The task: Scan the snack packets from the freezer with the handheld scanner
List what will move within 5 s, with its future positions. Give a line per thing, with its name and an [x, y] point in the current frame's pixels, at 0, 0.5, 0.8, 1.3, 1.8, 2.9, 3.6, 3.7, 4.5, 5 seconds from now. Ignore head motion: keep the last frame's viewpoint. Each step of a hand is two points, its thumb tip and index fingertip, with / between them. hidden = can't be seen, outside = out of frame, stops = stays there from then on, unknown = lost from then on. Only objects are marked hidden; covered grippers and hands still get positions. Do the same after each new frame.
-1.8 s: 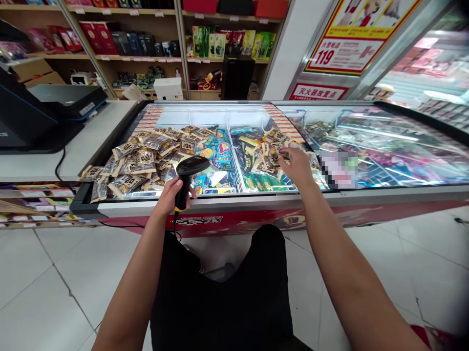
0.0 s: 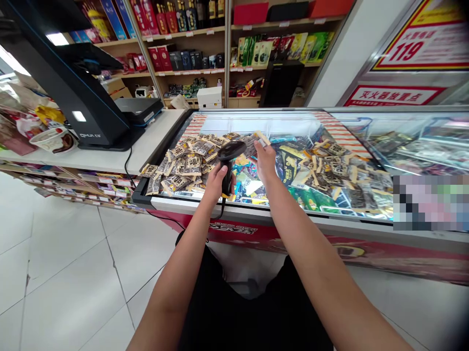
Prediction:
black handheld barcode scanner: [229, 158] [249, 170] [248, 167] [248, 167] [250, 168] [226, 157] [229, 157] [229, 158] [239, 160] [249, 169]
brown and gold snack packet: [261, 139] [263, 145] [262, 144] [265, 147] [334, 154] hidden hidden hidden hidden hidden
brown and gold snack packet: hidden hidden hidden hidden hidden [248, 142] [265, 145] [270, 144] [263, 153] [273, 154]
left hand: [229, 164]/[231, 169] [249, 174]/[244, 179] [250, 174]/[242, 179] [249, 174]/[242, 178] [247, 168]/[252, 176] [222, 157]/[229, 172] [225, 159]/[231, 173] [226, 161]/[232, 174] [236, 168]/[237, 173] [245, 174]/[245, 179]
right hand: [253, 139]/[254, 143] [262, 143]/[262, 141] [262, 143]/[258, 141] [269, 142]/[266, 139] [334, 165]/[323, 155] [234, 152]/[237, 139] [258, 147]/[260, 151] [267, 142]/[268, 148] [256, 156]/[261, 149] [279, 141]/[271, 142]

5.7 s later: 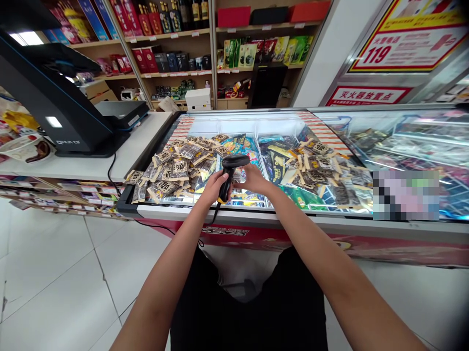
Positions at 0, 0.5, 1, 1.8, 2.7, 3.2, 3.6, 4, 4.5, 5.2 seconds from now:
black handheld barcode scanner: [232, 168] [237, 172] [240, 173] [232, 169] [216, 160] [225, 165] [220, 162] [222, 162] [225, 165] [221, 163]
brown and gold snack packet: [240, 175] [258, 158] [260, 154] [313, 149] hidden hidden hidden hidden hidden hidden
brown and gold snack packet: hidden hidden hidden hidden [234, 144] [246, 145] [243, 145] [245, 146] [313, 137] hidden
left hand: [230, 173]/[230, 178] [234, 179]/[230, 184] [236, 180]/[232, 185] [230, 176]/[229, 180] [215, 167]/[218, 171] [227, 172]/[225, 178] [221, 170]/[223, 174] [222, 170]/[225, 173] [226, 172]/[224, 177] [222, 170]/[223, 174]
right hand: [230, 185]/[234, 171] [258, 146]/[257, 153] [263, 146]/[261, 148] [312, 146]/[307, 144] [230, 147]/[236, 149] [243, 148]/[250, 149] [241, 149]/[247, 150] [240, 149]/[247, 150] [310, 140]/[305, 134] [268, 146]/[262, 141]

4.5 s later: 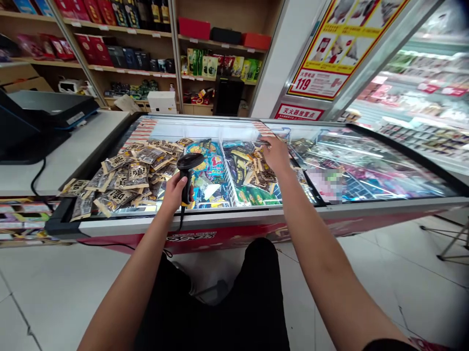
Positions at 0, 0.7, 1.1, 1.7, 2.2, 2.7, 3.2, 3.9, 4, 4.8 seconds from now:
black handheld barcode scanner: [188, 168] [184, 166] [181, 165] [182, 163] [185, 166] [200, 174] [196, 173] [197, 173] [198, 171] [194, 168]
brown and gold snack packet: hidden hidden hidden [197, 144] [217, 155] [217, 153] [222, 151] hidden hidden hidden
left hand: [189, 175]/[188, 181] [184, 173]/[187, 178] [182, 172]/[187, 176] [182, 171]/[187, 175] [181, 174]/[189, 177] [193, 181]/[197, 186] [191, 180]/[195, 183] [192, 181]/[193, 184] [191, 180]/[194, 184] [187, 177]/[195, 179]
right hand: [261, 145]/[258, 140] [229, 149]/[224, 145] [186, 155]/[183, 140] [196, 152]/[195, 150] [218, 151]/[219, 145] [217, 150]/[214, 146] [222, 144]/[219, 140] [241, 157]/[241, 157] [218, 160]/[216, 156] unknown

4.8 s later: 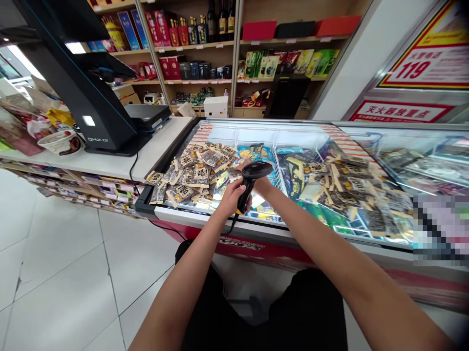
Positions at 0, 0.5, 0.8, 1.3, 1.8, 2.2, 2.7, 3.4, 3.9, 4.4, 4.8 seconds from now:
black handheld barcode scanner: [254, 175] [249, 173] [250, 173] [259, 180] [262, 183] [260, 182] [260, 181] [250, 172] stops
brown and gold snack packet: hidden [263, 173] [273, 163] [280, 162] [280, 162] [313, 150] hidden hidden hidden hidden hidden
brown and gold snack packet: hidden hidden hidden hidden hidden hidden hidden [234, 155] [271, 152] [267, 160] [268, 158]
left hand: [248, 184]/[252, 186] [243, 182]/[247, 184] [244, 182]/[245, 186] [252, 187]/[252, 192] [255, 190]/[253, 195] [256, 189]/[250, 194] [254, 189]/[253, 193] [245, 181]/[250, 184] stops

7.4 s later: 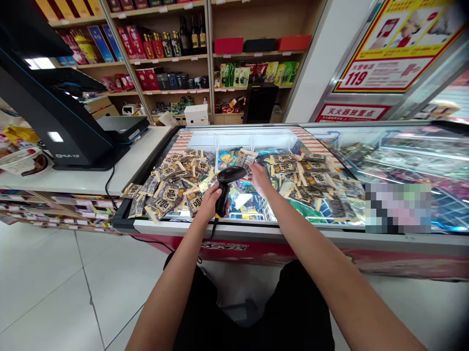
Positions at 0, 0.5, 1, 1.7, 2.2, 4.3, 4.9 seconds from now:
black handheld barcode scanner: [228, 180] [233, 183] [233, 183] [230, 181] [227, 179] [225, 179] [236, 188]
brown and gold snack packet: [246, 161] [250, 161] [250, 160] [306, 172] hidden hidden hidden
left hand: [223, 188]/[226, 193] [229, 190]/[229, 197] [228, 190]/[227, 197] [226, 189]/[227, 193] [220, 188]/[227, 191] [219, 188]/[224, 192] [230, 195]/[231, 200]
right hand: [244, 160]/[243, 160] [250, 157]/[246, 160] [251, 156]/[244, 162] [300, 167]/[295, 170] [224, 198]/[217, 192] [233, 160]/[239, 160] unknown

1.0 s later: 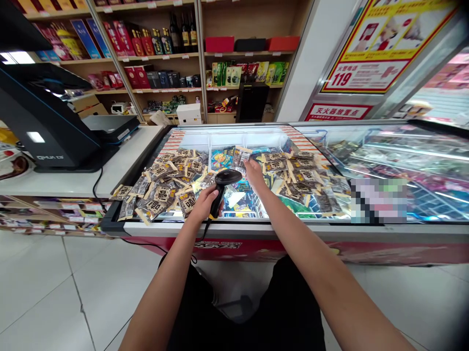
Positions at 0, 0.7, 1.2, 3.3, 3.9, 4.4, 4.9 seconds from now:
brown and gold snack packet: [242, 159] [296, 169] hidden hidden hidden hidden hidden
brown and gold snack packet: hidden hidden hidden [235, 158] hidden hidden [291, 150]
left hand: [220, 189]/[220, 196] [218, 188]/[219, 193] [211, 187]/[220, 191] [210, 188]/[216, 191] [222, 194]/[224, 199] stops
right hand: [242, 155]/[236, 161] [290, 165]/[286, 168] [217, 197]/[209, 192] [225, 159]/[231, 159] unknown

